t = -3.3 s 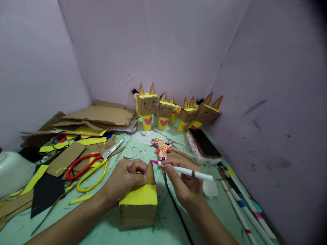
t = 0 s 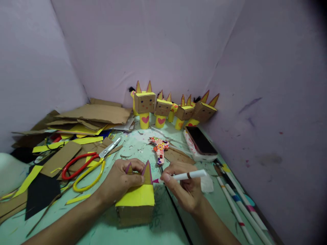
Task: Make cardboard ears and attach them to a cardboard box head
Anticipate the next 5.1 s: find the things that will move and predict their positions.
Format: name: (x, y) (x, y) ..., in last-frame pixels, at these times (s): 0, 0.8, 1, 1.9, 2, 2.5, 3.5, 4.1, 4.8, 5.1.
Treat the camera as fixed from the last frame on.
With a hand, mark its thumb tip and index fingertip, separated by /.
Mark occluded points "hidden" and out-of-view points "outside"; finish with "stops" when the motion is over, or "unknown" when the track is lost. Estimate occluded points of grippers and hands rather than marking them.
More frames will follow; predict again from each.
right hand: (166, 174)/(163, 185) (168, 170)/(163, 175) (168, 171)/(163, 170) (167, 171)/(162, 179) (167, 172)/(162, 182) (166, 174)/(162, 185) (165, 179)/(163, 191) (166, 172)/(161, 175) (166, 171)/(162, 172) (166, 171)/(162, 171)

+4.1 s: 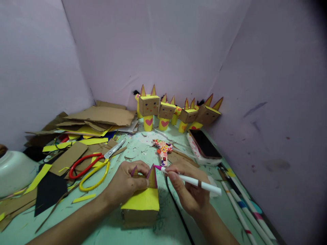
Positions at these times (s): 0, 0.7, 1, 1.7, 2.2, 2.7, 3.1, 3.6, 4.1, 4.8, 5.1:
cardboard box head with yellow top and ears: (141, 206) (140, 205) (140, 205) (140, 206) (135, 213) (133, 209) (144, 192) (144, 188) (143, 191) stops
white marker with pink tip: (188, 179) (189, 179) (189, 179) (187, 180) (200, 169) (166, 177) (193, 160) (170, 155) (174, 162) (171, 163) (170, 163)
left hand: (150, 184)/(155, 182) (149, 184)/(154, 182) (150, 184)/(155, 181) (151, 183)/(155, 182) (123, 210)/(137, 155) (130, 223)/(134, 166) (142, 191)/(148, 162) (144, 157)/(145, 162) (146, 160)/(144, 164) stops
right hand: (171, 174)/(166, 177) (170, 173)/(166, 174) (170, 173)/(166, 173) (170, 173)/(167, 172) (185, 159)/(180, 152) (153, 212)/(156, 163) (184, 151)/(174, 152) (159, 151)/(155, 149) (164, 158)/(156, 164) (160, 158)/(155, 165) (159, 159)/(155, 166)

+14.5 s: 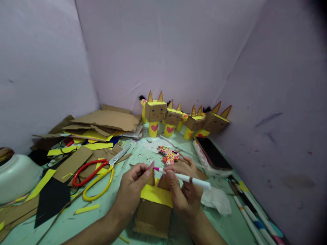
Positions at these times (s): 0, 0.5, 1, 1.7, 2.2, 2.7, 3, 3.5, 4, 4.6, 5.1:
cardboard box head with yellow top and ears: (154, 208) (154, 208) (154, 208) (154, 208) (153, 209) (150, 225) (154, 192) (153, 187) (142, 165) (144, 156) (145, 153)
white marker with pink tip: (182, 177) (182, 178) (182, 176) (183, 175) (197, 176) (206, 220) (186, 187) (181, 185) (198, 178) (204, 178) (215, 179)
left hand: (155, 169)/(153, 174) (156, 169)/(153, 174) (155, 170)/(154, 174) (155, 171)/(153, 174) (153, 171)/(152, 173) outside/(137, 179) (148, 204)/(147, 165) (148, 195)/(149, 162) (139, 169)/(133, 152) (136, 161)/(138, 140) (142, 159)/(137, 140)
right hand: (170, 172)/(166, 183) (170, 173)/(166, 183) (170, 170)/(164, 178) (171, 170)/(166, 178) (180, 167)/(174, 166) outside/(189, 192) (167, 200)/(172, 170) (169, 191)/(171, 168) (182, 173)/(187, 164) (189, 169)/(193, 163) (198, 168)/(205, 165)

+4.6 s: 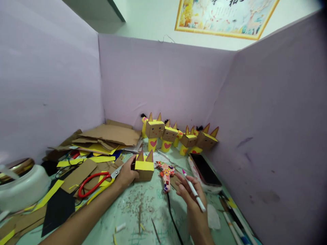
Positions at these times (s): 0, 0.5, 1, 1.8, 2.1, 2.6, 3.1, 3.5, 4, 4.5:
cardboard box head with yellow top and ears: (144, 169) (144, 167) (147, 166) (149, 183) (157, 196) (158, 198) (148, 190) (144, 187) stops
white marker with pink tip: (194, 191) (205, 197) (232, 203) (222, 190) (179, 196) (177, 202) (164, 197) (165, 199) (189, 237) (188, 238)
left hand: (136, 175)/(139, 155) (142, 173)/(138, 155) (147, 172)/(141, 155) (147, 177)/(143, 173) (152, 193)/(147, 180) (155, 201)/(146, 177) (148, 193)/(137, 172) (145, 186)/(137, 172) (145, 190)/(139, 175) unknown
right hand: (181, 182)/(186, 178) (189, 182)/(196, 180) (210, 183)/(220, 182) (220, 180)/(210, 179) (163, 216)/(175, 178) (157, 220)/(169, 184) (151, 211)/(162, 183) (155, 206)/(161, 182) (194, 240)/(180, 222) (233, 204)/(231, 210)

